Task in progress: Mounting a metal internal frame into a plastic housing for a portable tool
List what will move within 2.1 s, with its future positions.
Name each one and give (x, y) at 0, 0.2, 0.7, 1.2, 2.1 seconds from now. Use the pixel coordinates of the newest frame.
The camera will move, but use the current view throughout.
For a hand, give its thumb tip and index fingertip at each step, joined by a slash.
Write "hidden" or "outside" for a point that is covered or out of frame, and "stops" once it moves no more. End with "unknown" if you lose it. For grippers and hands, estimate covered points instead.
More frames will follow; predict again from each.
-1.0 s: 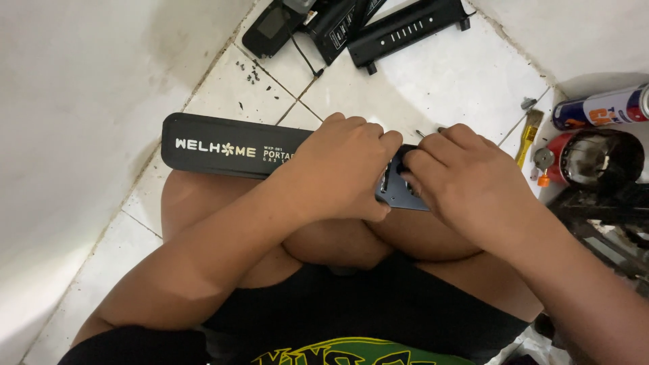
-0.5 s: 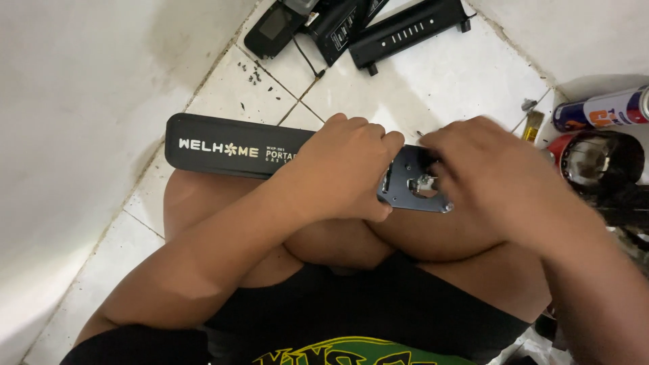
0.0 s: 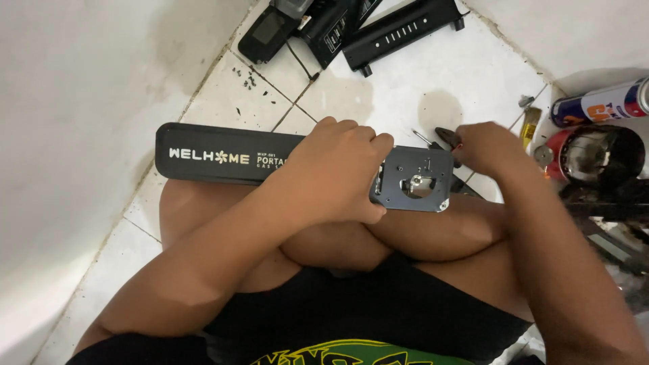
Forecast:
black-handled screwdriver: (439, 151) (446, 163) (545, 125) (489, 186) (458, 182)
right hand: (463, 155)/(464, 150) (452, 155)/(460, 160) (554, 153)/(577, 126) (487, 199)/(536, 168) (441, 185)/(462, 138)

